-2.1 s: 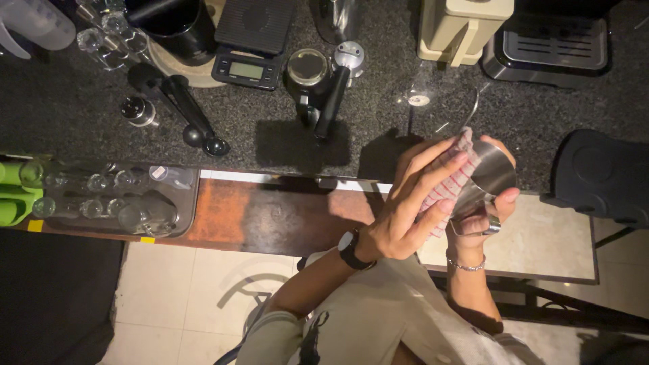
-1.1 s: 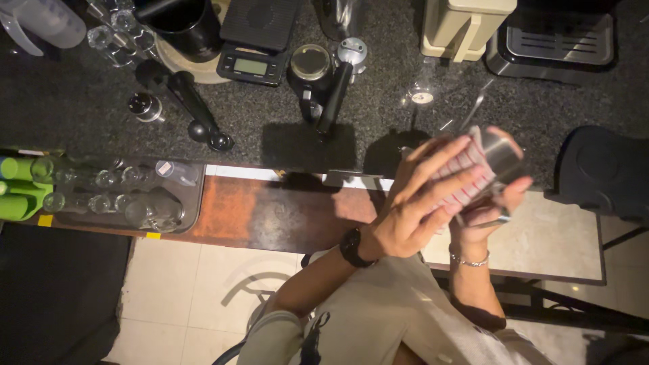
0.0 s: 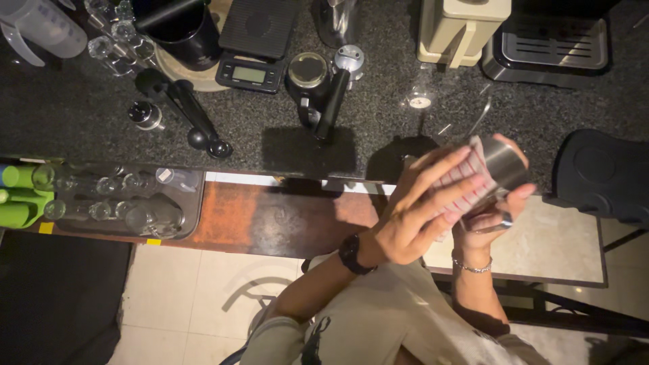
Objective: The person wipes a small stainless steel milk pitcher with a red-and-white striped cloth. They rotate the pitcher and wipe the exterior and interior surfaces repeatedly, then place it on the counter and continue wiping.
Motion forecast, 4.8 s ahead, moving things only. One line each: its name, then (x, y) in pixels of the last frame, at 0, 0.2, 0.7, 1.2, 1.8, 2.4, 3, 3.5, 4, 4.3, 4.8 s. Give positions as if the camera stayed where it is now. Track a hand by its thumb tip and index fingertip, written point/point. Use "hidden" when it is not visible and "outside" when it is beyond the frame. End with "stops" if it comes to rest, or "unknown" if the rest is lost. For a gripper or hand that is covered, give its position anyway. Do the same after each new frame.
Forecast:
small stainless steel gooseneck pitcher: (497, 170) (485, 183) (474, 185) (482, 182) (470, 188) (484, 173) (471, 181) (485, 170) (472, 182) (482, 177) (475, 173)
red-and-white striped cloth: (462, 182) (456, 177) (446, 179) (443, 187) (436, 184) (451, 182) (441, 177) (451, 181) (440, 179) (452, 180) (437, 178)
left hand: (455, 212)/(473, 181) (452, 201)/(469, 161) (446, 193)/(451, 148) (446, 199)/(449, 152) (440, 194)/(443, 146) (448, 202)/(455, 158) (447, 197)/(453, 155) (451, 208)/(455, 162) (447, 203)/(451, 157) (450, 207)/(457, 163) (438, 195)/(442, 153)
right hand: (535, 189)/(495, 148) (520, 201)/(488, 154) (489, 208)/(485, 157) (500, 207)/(496, 153) (487, 209)/(488, 155) (499, 196)/(484, 146) (494, 194)/(475, 147) (507, 191)/(485, 144) (496, 199)/(479, 149) (505, 198)/(486, 148) (525, 188)/(481, 145)

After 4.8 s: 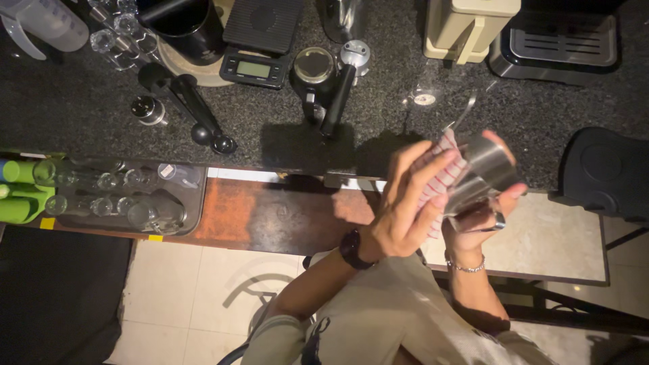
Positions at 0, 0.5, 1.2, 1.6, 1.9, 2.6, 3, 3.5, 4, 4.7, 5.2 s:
small stainless steel gooseneck pitcher: (479, 172) (465, 165) (486, 155) (487, 156) (478, 159) (463, 165) (467, 164) (459, 170) (475, 164) (477, 181) (469, 183)
red-and-white striped cloth: (440, 177) (420, 169) (432, 184) (431, 188) (423, 178) (414, 168) (418, 172) (415, 169) (425, 172) (432, 174) (440, 169)
left hand: (441, 195)/(445, 152) (427, 192)/(417, 145) (441, 202)/(425, 147) (435, 195)/(424, 145) (422, 194)/(416, 139) (410, 182)/(409, 137) (419, 189)/(409, 137) (419, 185)/(412, 138) (429, 194)/(419, 144) (435, 186)/(437, 145) (439, 190)/(434, 142)
right hand: (529, 188)/(485, 144) (518, 174)/(478, 131) (520, 173)/(506, 127) (524, 177)/(508, 130) (512, 178)/(503, 129) (495, 188)/(490, 135) (501, 187)/(496, 134) (499, 186)/(487, 134) (514, 182)/(496, 134) (539, 180)/(491, 157) (500, 172)/(471, 154)

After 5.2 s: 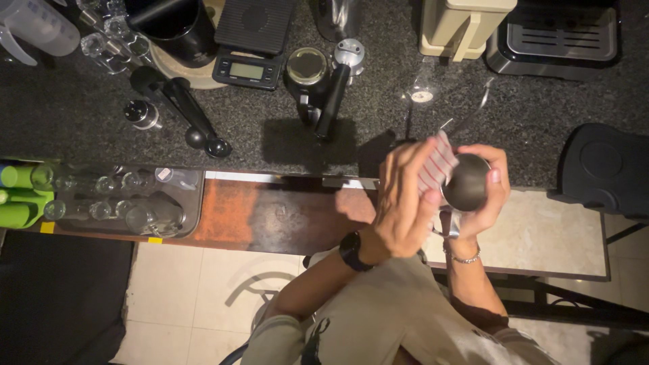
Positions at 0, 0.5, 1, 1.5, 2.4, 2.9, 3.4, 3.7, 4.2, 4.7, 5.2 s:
small stainless steel gooseneck pitcher: (465, 182) (472, 182) (471, 186) (473, 184) (444, 202) (457, 201) (461, 205) (459, 204) (452, 208) (445, 212) (442, 215)
red-and-white striped cloth: (435, 170) (453, 187) (439, 173) (434, 174) (417, 148) (423, 159) (426, 161) (427, 157) (423, 158) stops
left hand: (435, 192)/(428, 142) (449, 212)/(443, 161) (440, 193)/(441, 144) (437, 187)/(434, 143) (425, 136)/(435, 122) (436, 154)/(442, 142) (439, 156)/(444, 142) (442, 155)/(446, 141) (440, 152)/(443, 137) (436, 151)/(441, 131) (434, 149)/(439, 129)
right hand: (497, 172)/(467, 154) (497, 170)/(469, 151) (494, 176)/(475, 155) (496, 175)/(479, 154) (487, 174)/(445, 170) (508, 175)/(456, 174) (515, 181)/(459, 180) (514, 185)/(457, 182) (503, 190)/(451, 178) (491, 196)/(445, 181) (487, 201)/(440, 183)

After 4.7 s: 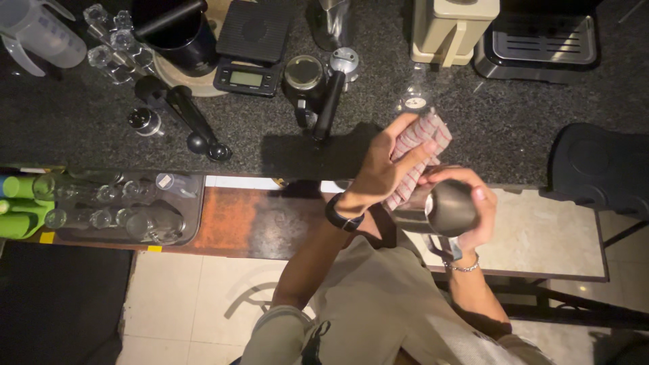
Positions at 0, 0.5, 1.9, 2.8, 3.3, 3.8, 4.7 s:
small stainless steel gooseneck pitcher: (439, 208) (436, 209) (422, 205) (445, 197) (466, 175) (474, 164) (458, 165)
red-and-white striped cloth: (419, 152) (417, 151) (419, 143) (423, 153) (438, 161) (443, 168) (426, 167)
left hand: (429, 149)/(433, 130) (427, 147)/(431, 128) (432, 141)/(437, 117) (429, 151)/(437, 125) (429, 170)/(435, 129) (442, 191)/(439, 154) (421, 180)/(419, 144)
right hand: (483, 190)/(438, 178) (479, 194)/(434, 179) (453, 197)/(426, 174) (488, 187)/(446, 167) (510, 159)/(476, 142) (512, 151)/(479, 134) (492, 159)/(461, 135)

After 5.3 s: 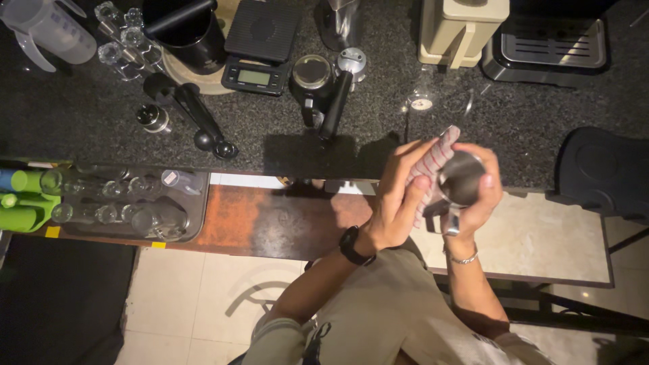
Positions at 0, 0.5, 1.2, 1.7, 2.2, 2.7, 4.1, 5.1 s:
small stainless steel gooseneck pitcher: (458, 180) (471, 177) (469, 186) (472, 182) (469, 180) (436, 165) (448, 166) (462, 162)
red-and-white striped cloth: (430, 167) (440, 173) (452, 179) (448, 180) (421, 182) (394, 168) (405, 171) (415, 174)
left hand: (426, 179)/(430, 142) (435, 189)/(438, 148) (440, 195)/(448, 154) (444, 202)/(446, 155) (425, 195)/(411, 151) (405, 182)/(379, 144) (409, 184)/(394, 138) (419, 192)/(406, 145)
right hand: (496, 175)/(463, 150) (509, 173)/(475, 147) (508, 170)/(474, 150) (507, 171)/(470, 150) (536, 173)/(488, 146) (473, 176)/(457, 129) (477, 180)/(479, 140) (491, 176)/(489, 136)

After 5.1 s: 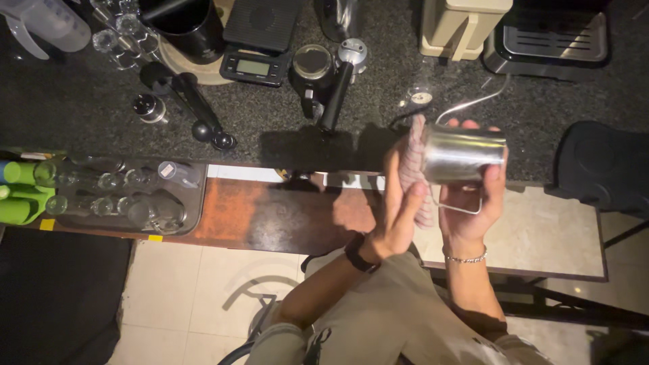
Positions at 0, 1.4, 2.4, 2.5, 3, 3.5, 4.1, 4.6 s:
small stainless steel gooseneck pitcher: (463, 155) (455, 183) (466, 184) (452, 190) (452, 189) (467, 182) (481, 178) (474, 180)
red-and-white striped cloth: (415, 167) (450, 170) (442, 184) (435, 176) (431, 174) (436, 167) (443, 171) (449, 168)
left hand: (419, 186)/(407, 137) (451, 196)/(449, 148) (441, 211)/(432, 164) (431, 199)/(427, 155) (428, 198)/(424, 155) (431, 188)/(426, 146) (442, 196)/(427, 150) (446, 195)/(438, 149)
right hand: (493, 170)/(491, 129) (485, 173)/(465, 138) (494, 168)/(474, 155) (484, 169)/(464, 159) (483, 168)/(473, 154) (500, 163)/(484, 155) (510, 158)/(494, 150) (506, 156)/(488, 150)

